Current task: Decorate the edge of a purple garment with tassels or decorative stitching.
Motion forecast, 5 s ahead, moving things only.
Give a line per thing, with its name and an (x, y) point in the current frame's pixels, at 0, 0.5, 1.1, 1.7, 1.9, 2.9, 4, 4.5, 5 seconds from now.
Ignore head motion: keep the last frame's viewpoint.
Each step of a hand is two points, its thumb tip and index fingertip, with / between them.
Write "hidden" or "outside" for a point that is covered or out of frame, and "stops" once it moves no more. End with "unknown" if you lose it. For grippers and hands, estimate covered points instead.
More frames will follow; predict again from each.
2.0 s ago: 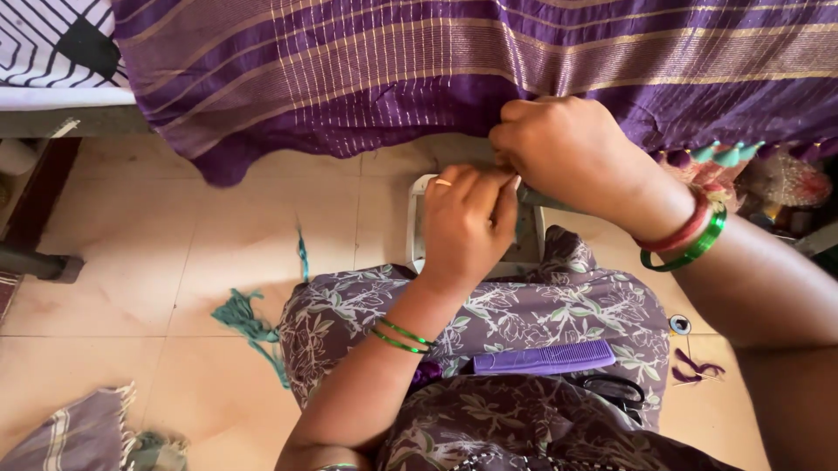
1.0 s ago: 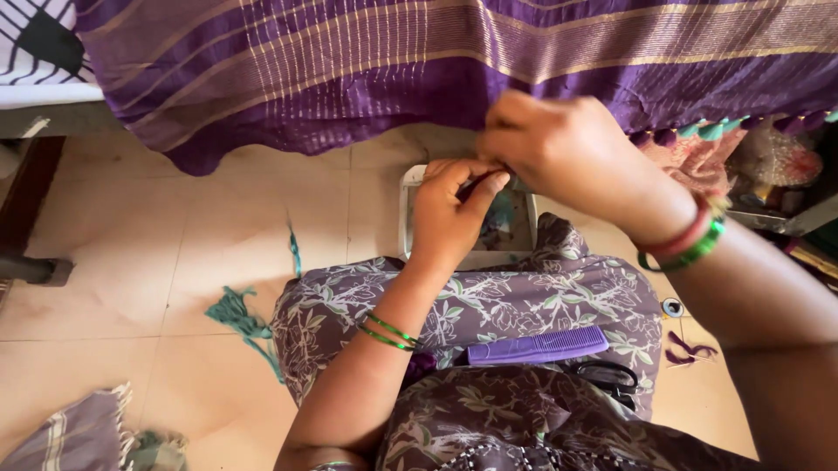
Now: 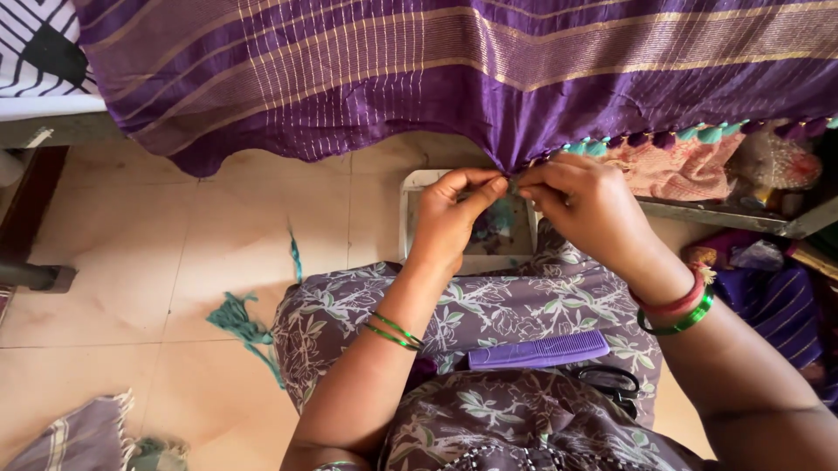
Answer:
purple saree with gold stripes: (452, 65) (449, 64) (444, 68) (445, 65) (443, 66) (440, 67) (443, 66) (440, 64) (428, 60)
small purple thread bundle with needle: hidden hidden (472, 186) (510, 192) (514, 202) hidden hidden (504, 204) (504, 204)
left hand: (501, 186)/(502, 177) (497, 182)/(493, 177) (490, 177)/(483, 172) (509, 194)/(494, 190) (505, 179)/(488, 173) (516, 186)/(510, 186) (508, 184)/(502, 186) (510, 193)/(505, 191) (521, 205)/(512, 194)
right hand: (526, 192)/(525, 180) (535, 186)/(528, 181) (490, 155)/(495, 141) (520, 173)/(513, 174) (520, 172)/(516, 173) (520, 177)/(529, 173) (523, 186)/(514, 168) (537, 166)/(535, 161) (521, 186)/(515, 182)

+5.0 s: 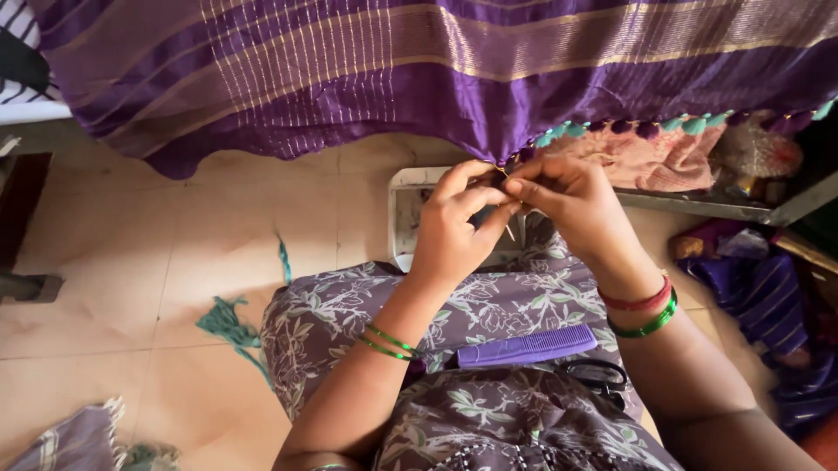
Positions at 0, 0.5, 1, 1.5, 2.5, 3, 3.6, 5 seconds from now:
black-handled scissors: (584, 373) (584, 373) (584, 373) (584, 373) (584, 373) (584, 373) (584, 373) (648, 363)
left hand: (514, 203)/(505, 193) (478, 181)/(484, 159) (475, 156)/(466, 163) (508, 179)/(505, 178) (497, 175)/(491, 169) (504, 170)/(495, 169) (490, 197)/(488, 196) (486, 177)/(477, 179)
right hand: (515, 185)/(509, 181) (524, 167)/(525, 159) (536, 182)/(503, 171) (521, 197)/(521, 181) (515, 171)/(508, 159) (537, 167)/(543, 161) (510, 211)/(511, 209) (668, 403)/(662, 392)

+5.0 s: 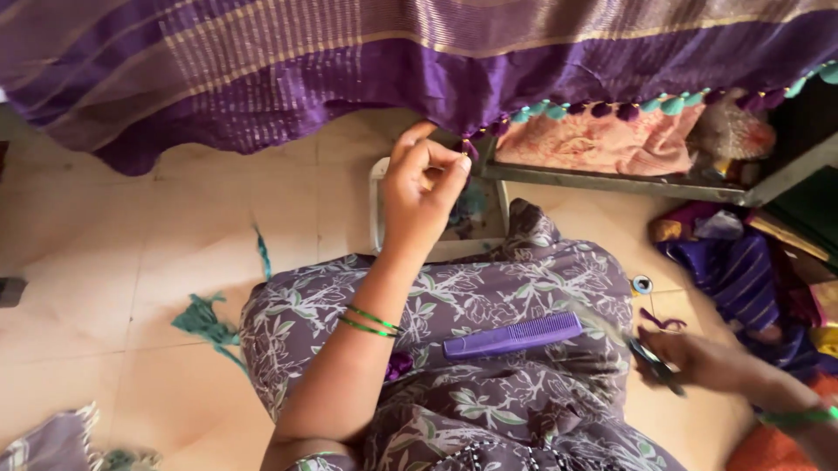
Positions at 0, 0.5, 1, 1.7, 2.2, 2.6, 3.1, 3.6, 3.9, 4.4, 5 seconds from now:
purple saree with gold stripes: (399, 39) (405, 41) (401, 46) (405, 43) (407, 43) (411, 47) (411, 47) (420, 54) (397, 49) (404, 47) (408, 41)
black-handled scissors: (628, 343) (568, 242) (595, 229) (568, 168) (563, 170) (583, 258) (542, 359) stops
small purple thread bundle with needle: hidden hidden (457, 162) (464, 180) (466, 180) (434, 168) (475, 223) (537, 225) (552, 266) stops
left hand: (466, 162)/(458, 163) (449, 161)/(444, 163) (456, 130)/(443, 120) (467, 164)/(476, 166) (469, 167)/(478, 164) (436, 170)/(447, 172) (462, 202)/(474, 203) (475, 161)/(450, 140) (444, 118)/(452, 149) (479, 146)/(484, 152) (423, 118)/(468, 125)
right hand: (648, 380)/(643, 370) (600, 296)/(592, 288) (612, 280)/(626, 264) (592, 232)/(607, 175) (601, 222)/(605, 185) (603, 300)/(593, 267) (494, 270)/(489, 254) (549, 252)/(555, 252) (581, 285)/(588, 284) (588, 281)/(597, 280) (599, 289)/(601, 290)

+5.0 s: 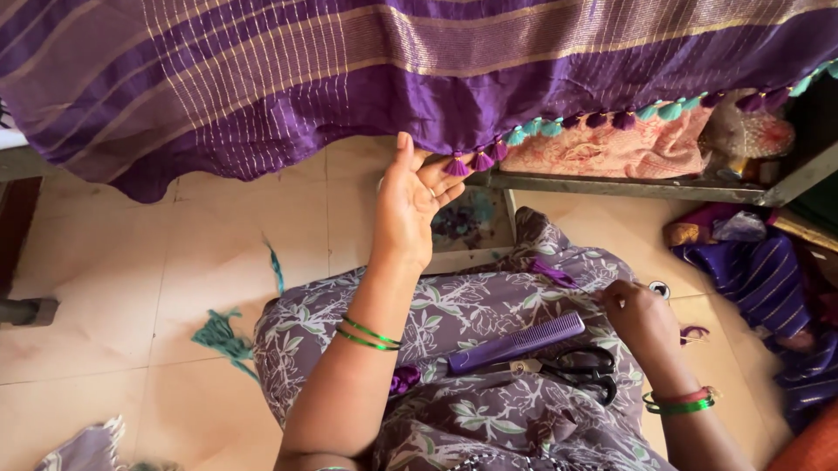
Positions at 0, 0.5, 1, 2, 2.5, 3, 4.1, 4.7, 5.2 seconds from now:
purple saree with gold stripes: (381, 63) (374, 57) (394, 60) (404, 54) (393, 45) (391, 44) (401, 63) (440, 87) (440, 87)
black-handled scissors: (547, 369) (547, 369) (606, 388) (675, 170) (612, 154) (617, 155) (633, 196) (566, 395) (566, 395)
purple comb: (517, 344) (517, 344) (517, 344) (517, 344) (517, 344) (517, 344) (517, 344) (471, 249) (465, 237)
left hand: (400, 138)/(449, 140) (415, 172)/(411, 157) (468, 159)/(479, 153) (480, 93)/(489, 78) (471, 91)/(487, 83) (480, 95)/(491, 89) (484, 139)/(486, 127) (475, 275)/(463, 262) (433, 270)/(435, 257)
right hand: (603, 294)/(606, 295) (591, 336)/(595, 332) (649, 424)/(626, 397) (649, 246)/(684, 202) (607, 228)/(645, 179) (611, 225)/(638, 184) (632, 253)/(656, 217) (599, 353)/(586, 342) (600, 309)/(595, 299)

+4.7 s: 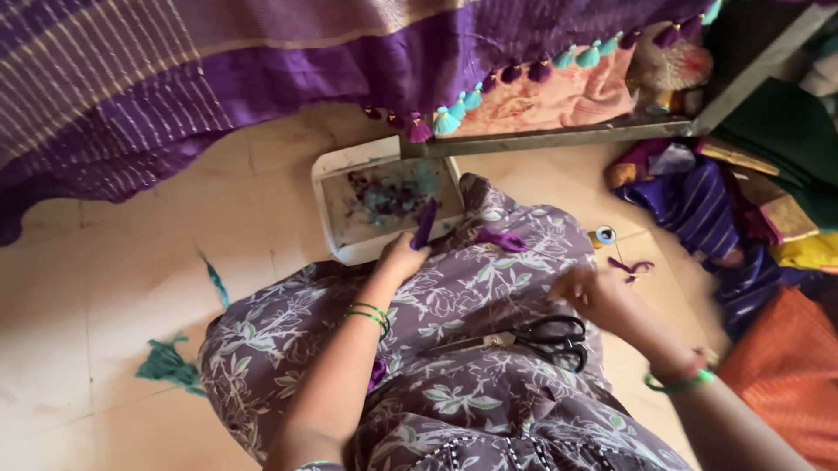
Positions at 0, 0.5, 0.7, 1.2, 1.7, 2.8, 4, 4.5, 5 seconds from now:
purple comb: (424, 224) (413, 214) (483, 331) (431, 378) stops
spool of gold thread: (602, 237) (602, 237) (610, 231) (627, 218) (436, 329) (509, 188) (532, 183) (551, 187) (546, 212)
left hand: (433, 250)/(420, 238) (388, 253)/(388, 240) (426, 339)/(435, 324) (424, 307)/(425, 295) (455, 321)/(465, 299) (348, 257)/(363, 269) (324, 267)/(336, 270) (331, 269)/(344, 271) (349, 260)/(363, 266)
right hand: (560, 305)/(547, 296) (557, 262)/(550, 253) (624, 254)/(626, 239) (615, 220)/(626, 204) (466, 307)/(448, 285) (537, 164)/(514, 173) (541, 155)/(549, 146) (533, 188)/(533, 166) (533, 220)/(533, 200)

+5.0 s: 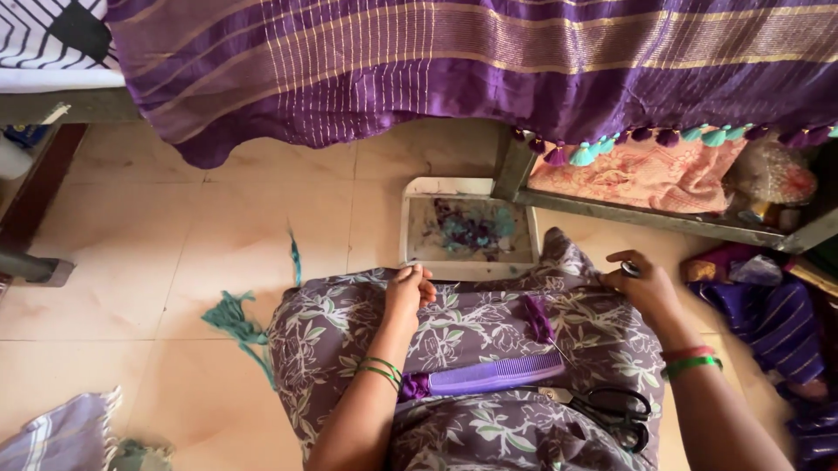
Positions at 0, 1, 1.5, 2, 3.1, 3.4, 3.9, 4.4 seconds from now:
spool of gold thread: (631, 268) (620, 315) (539, 327) (484, 328) (633, 264) (495, 320) (539, 253) (630, 267)
left hand: (416, 265)/(427, 275) (434, 258)/(444, 268) (459, 269)/(475, 278) (489, 321)/(499, 325) (428, 297)/(428, 299) (440, 296)/(445, 300) (457, 307)/(466, 326) (429, 295)/(435, 305)
right hand: (605, 279)/(608, 260) (602, 319)/(601, 314) (528, 328)/(537, 304) (480, 314)/(466, 303) (610, 263)/(623, 258) (482, 320)/(486, 301) (538, 237)/(522, 242) (629, 246)/(624, 252)

